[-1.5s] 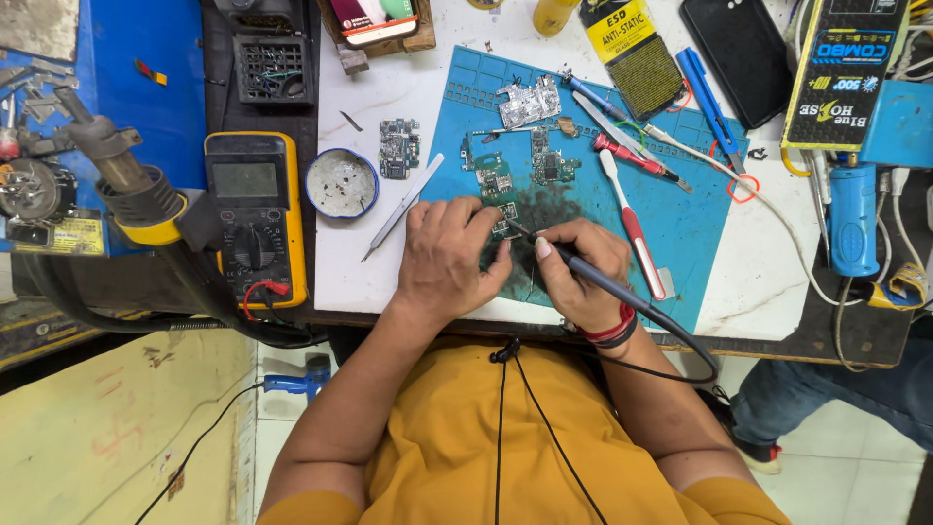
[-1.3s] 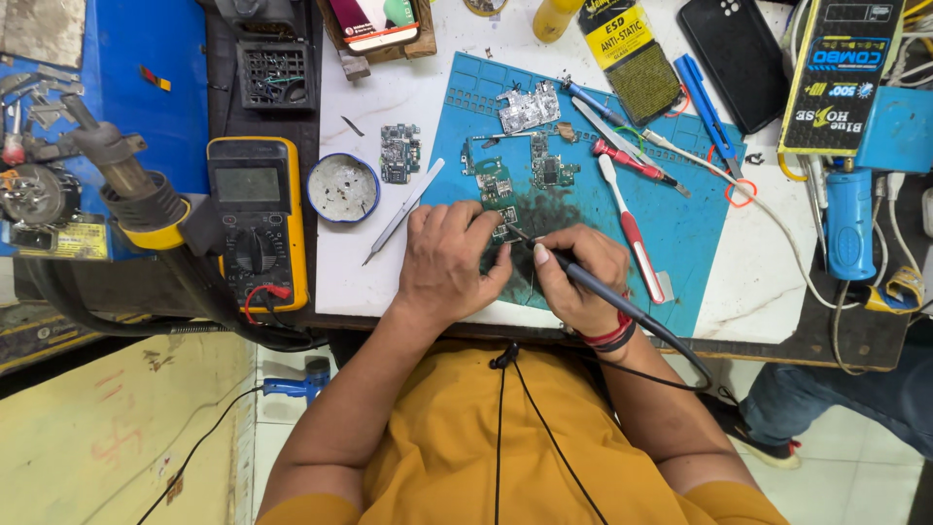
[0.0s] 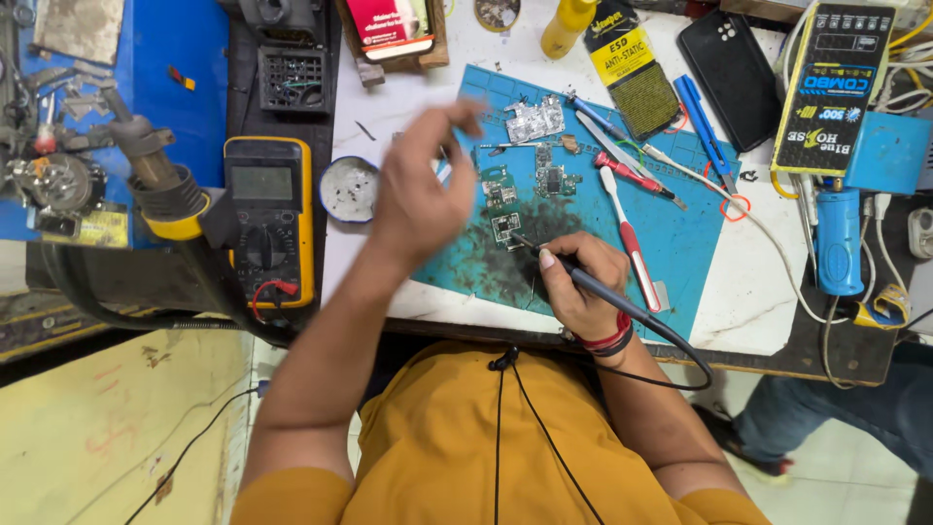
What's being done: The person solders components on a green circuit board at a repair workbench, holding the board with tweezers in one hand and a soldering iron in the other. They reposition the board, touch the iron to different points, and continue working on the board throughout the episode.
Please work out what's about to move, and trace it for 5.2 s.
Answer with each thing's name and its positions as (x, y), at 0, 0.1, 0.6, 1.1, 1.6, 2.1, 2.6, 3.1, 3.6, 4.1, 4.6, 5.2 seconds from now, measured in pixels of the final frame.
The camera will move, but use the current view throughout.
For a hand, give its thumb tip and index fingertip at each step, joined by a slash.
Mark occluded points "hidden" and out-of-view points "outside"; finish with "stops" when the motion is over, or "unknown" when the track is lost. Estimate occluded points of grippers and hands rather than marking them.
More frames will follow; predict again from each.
grey soldering iron: (601, 289) (600, 289) (604, 286) (600, 282) (597, 282) (597, 284) (614, 265) (610, 281) (605, 280) stops
green circuit board: (501, 207) (501, 207) (509, 203) (508, 201) (507, 202) (507, 202) (520, 213) (508, 218) stops
left hand: (459, 152)/(474, 107) (475, 190)/(495, 155) (501, 244)/(501, 221) (502, 243)/(500, 220) (502, 244)/(499, 219) (501, 244)/(500, 219) (511, 247)/(532, 198) (516, 238)/(507, 219) (513, 237)/(509, 229) stops
right hand: (544, 251)/(549, 250) (546, 251)/(551, 251) (553, 247)/(560, 249) (548, 246)/(554, 246) (547, 246)/(552, 246) (549, 246)/(554, 246) (585, 233)/(604, 219) (570, 241)/(571, 246) (563, 239)/(564, 243) stops

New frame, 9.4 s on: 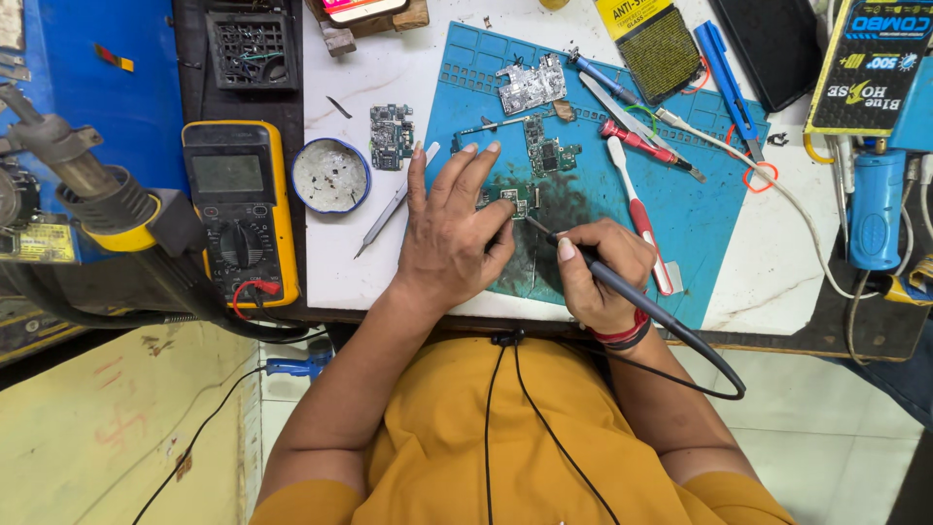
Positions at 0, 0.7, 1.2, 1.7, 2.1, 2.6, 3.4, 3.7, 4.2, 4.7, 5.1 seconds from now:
grey soldering iron: (614, 281) (612, 282) (611, 281) (611, 281) (615, 277) (626, 261) (634, 261) (620, 265) (601, 262) stops
green circuit board: (500, 200) (500, 198) (501, 199) (500, 198) (501, 200) (513, 226) (503, 229) (510, 232) (512, 222) stops
left hand: (511, 225)/(503, 216) (510, 225)/(503, 216) (510, 224)/(503, 216) (510, 224)/(503, 217) (509, 225)/(504, 213) (503, 257)/(518, 199) (511, 270)/(517, 169) (519, 276)/(506, 171) (527, 274)/(506, 164) stops
right hand: (564, 238)/(569, 240) (562, 239)/(567, 238) (562, 237)/(567, 239) (562, 238)/(565, 238) (575, 235)/(578, 232) (586, 227)/(598, 215) (598, 229)/(604, 216) (579, 230)/(586, 224) (554, 222)/(562, 224) stops

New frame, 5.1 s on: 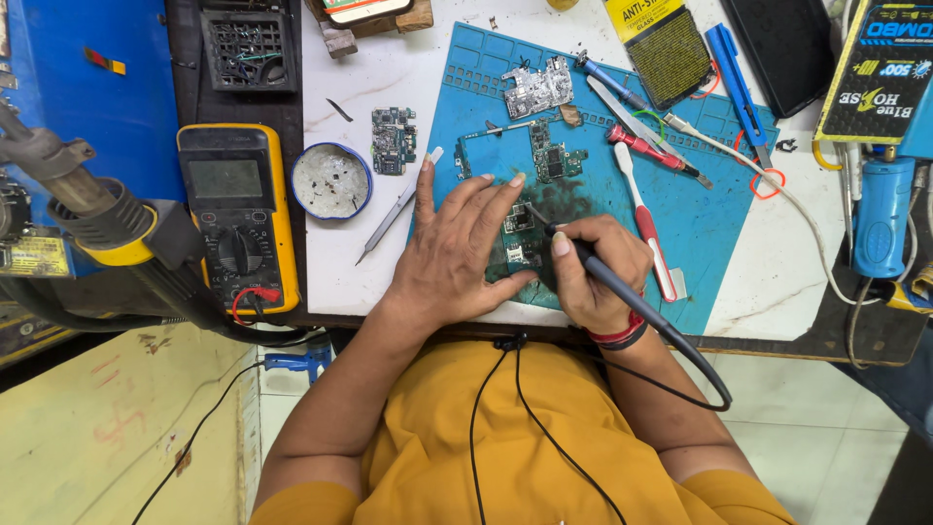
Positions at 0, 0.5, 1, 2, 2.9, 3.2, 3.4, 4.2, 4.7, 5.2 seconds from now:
grey soldering iron: (605, 276) (616, 281) (611, 279) (611, 281) (614, 279) (617, 276) (612, 278) (606, 280) (606, 279) (645, 284)
right hand: (562, 233)/(569, 235) (566, 236)/(574, 242) (563, 236)/(572, 240) (564, 236)/(572, 241) (566, 233)/(576, 238) (572, 231)/(579, 235) (570, 233)/(577, 237) (559, 236)/(567, 239) (560, 236)/(568, 239) (608, 233)/(617, 231)

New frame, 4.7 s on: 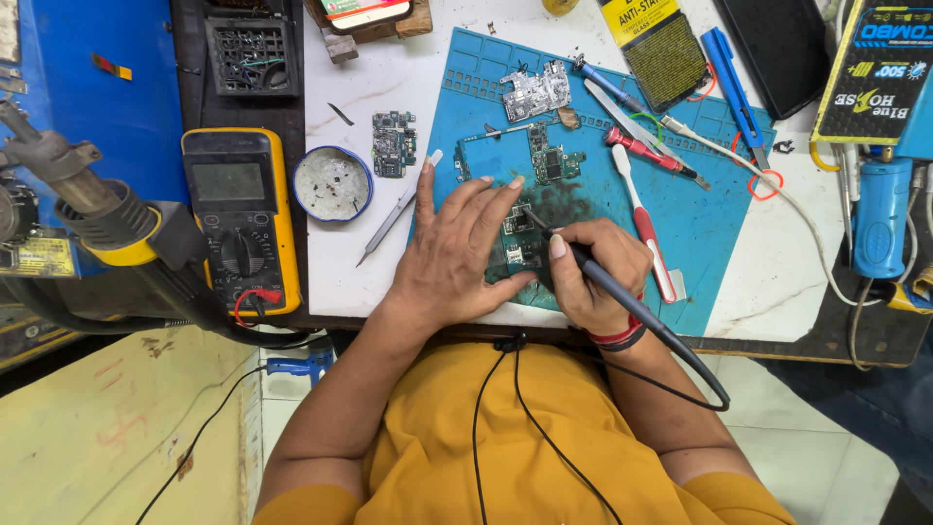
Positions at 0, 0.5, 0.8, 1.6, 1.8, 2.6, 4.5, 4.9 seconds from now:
grey soldering iron: (604, 279) (642, 283) (649, 299) (621, 277) (614, 284) (611, 286) (613, 296) (613, 298)
left hand: (530, 283)/(514, 178) (529, 289)/(514, 186) (527, 290)/(514, 191) (521, 278)/(516, 196) (518, 266)/(516, 192) (517, 261)/(516, 191) unknown
right hand: (557, 236)/(565, 239) (604, 232)/(614, 231) (611, 244)/(619, 243) (579, 243)/(586, 234) (568, 246)/(578, 243) (563, 249)/(571, 246) (566, 253)/(580, 250) (562, 258)/(574, 256)

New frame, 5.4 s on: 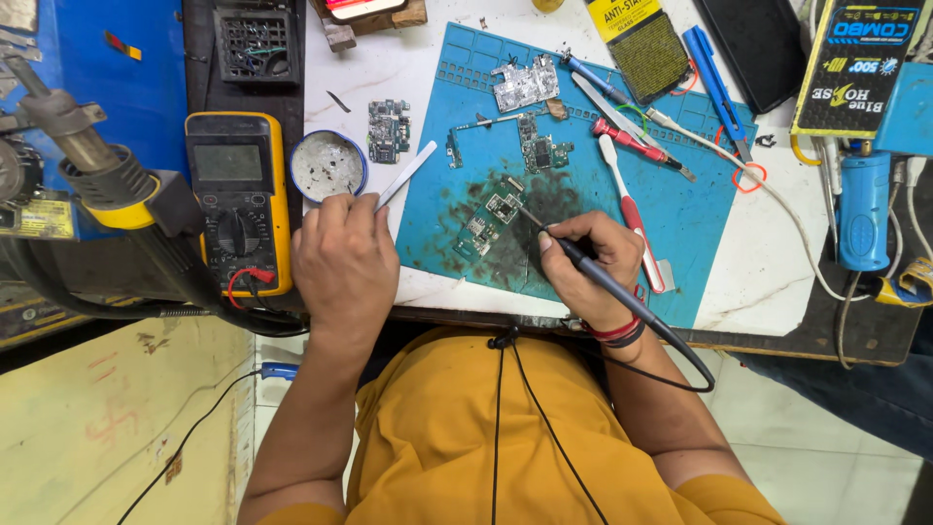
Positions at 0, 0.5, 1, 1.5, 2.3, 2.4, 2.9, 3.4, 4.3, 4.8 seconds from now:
grey soldering iron: (598, 276) (596, 269) (592, 267) (592, 265) (615, 259) (614, 259) (602, 255) (601, 255) (587, 266) (586, 267)
metal tweezers: (391, 190) (391, 247) (291, 205) (277, 206) (456, 208) stops
left hand: (384, 213)/(374, 197) (418, 240)/(413, 219) (323, 186)/(308, 174) (312, 182)/(304, 177) (498, 203)/(493, 194) (497, 202)/(492, 193) (495, 201)/(489, 194) stops
right hand: (546, 234)/(558, 231) (551, 231)/(561, 228) (548, 231)/(558, 227) (547, 228)/(558, 225) (568, 221)/(569, 227) (566, 220)/(568, 225) (557, 218)/(561, 220) (554, 217)/(573, 209) (544, 228)/(553, 226) (544, 228)/(553, 228)

